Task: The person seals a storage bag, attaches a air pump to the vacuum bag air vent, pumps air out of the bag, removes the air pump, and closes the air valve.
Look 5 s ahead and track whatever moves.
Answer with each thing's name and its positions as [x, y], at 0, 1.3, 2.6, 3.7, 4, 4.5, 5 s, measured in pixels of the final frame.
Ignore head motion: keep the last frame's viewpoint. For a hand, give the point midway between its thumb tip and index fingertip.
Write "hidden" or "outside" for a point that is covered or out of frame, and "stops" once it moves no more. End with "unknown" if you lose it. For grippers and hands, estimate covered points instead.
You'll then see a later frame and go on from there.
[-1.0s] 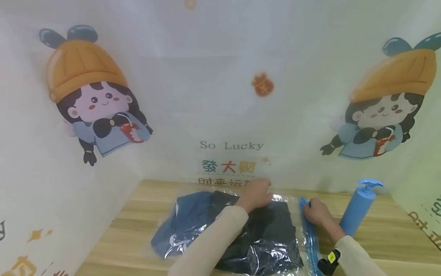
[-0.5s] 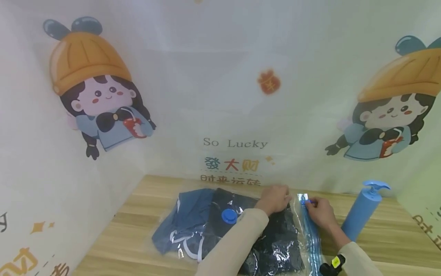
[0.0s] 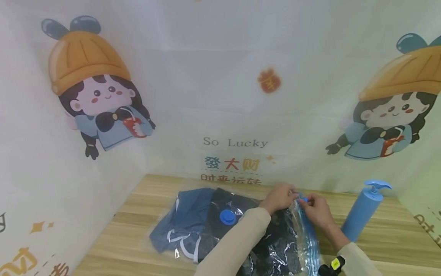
clear vacuum storage bag with clothes: [235, 232] [229, 234] [226, 234] stops
small blue zip slider clip: [303, 199] [297, 205] [298, 222] [297, 228] [297, 236] [297, 245] [299, 252]
right hand: [291, 198] [286, 204] [288, 216] [288, 222] [288, 231] [287, 239] [288, 245]

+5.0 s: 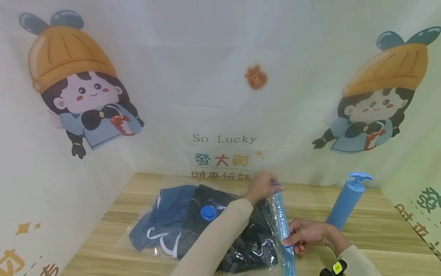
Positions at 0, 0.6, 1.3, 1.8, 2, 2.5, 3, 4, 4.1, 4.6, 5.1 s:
small blue zip slider clip: [287, 244] [286, 250] [288, 261] [287, 267] [287, 268] outside hidden hidden hidden [293, 271] [293, 271]
left hand: [270, 185] [270, 186] [269, 185] [269, 184] [268, 184] [267, 182] [263, 180] [256, 178] [253, 179] [221, 201] [203, 210]
right hand: [277, 238] [277, 243] [278, 253] [281, 259] [281, 260] [279, 264] [276, 270] [272, 244] [272, 236] [276, 222] [276, 218]

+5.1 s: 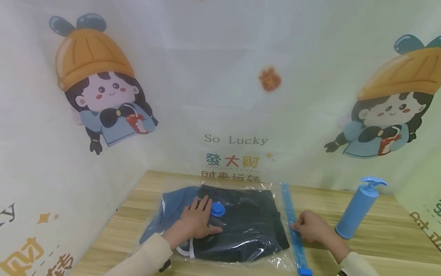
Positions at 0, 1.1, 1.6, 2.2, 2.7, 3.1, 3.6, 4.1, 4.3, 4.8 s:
right hand: [285, 221] [221, 208] [219, 204] [219, 204] stops

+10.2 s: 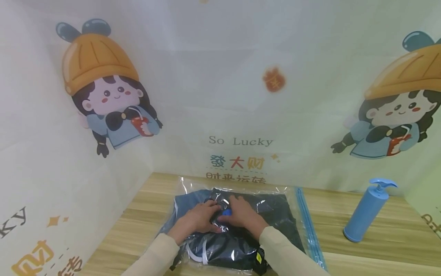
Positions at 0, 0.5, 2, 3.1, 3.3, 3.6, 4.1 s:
right hand: [219, 206] [222, 209] [225, 215] [221, 208] stops

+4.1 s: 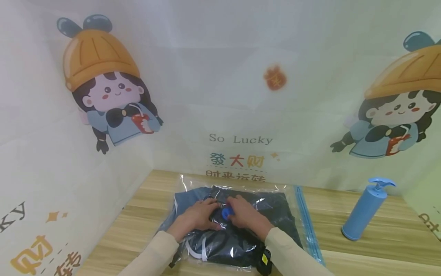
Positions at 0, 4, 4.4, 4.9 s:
round blue valve cap: [227, 212] [315, 209] stops
blue hand air pump: [365, 209] [365, 209] [362, 208] [315, 181]
right hand: [223, 207] [353, 196] [344, 190] [301, 169]

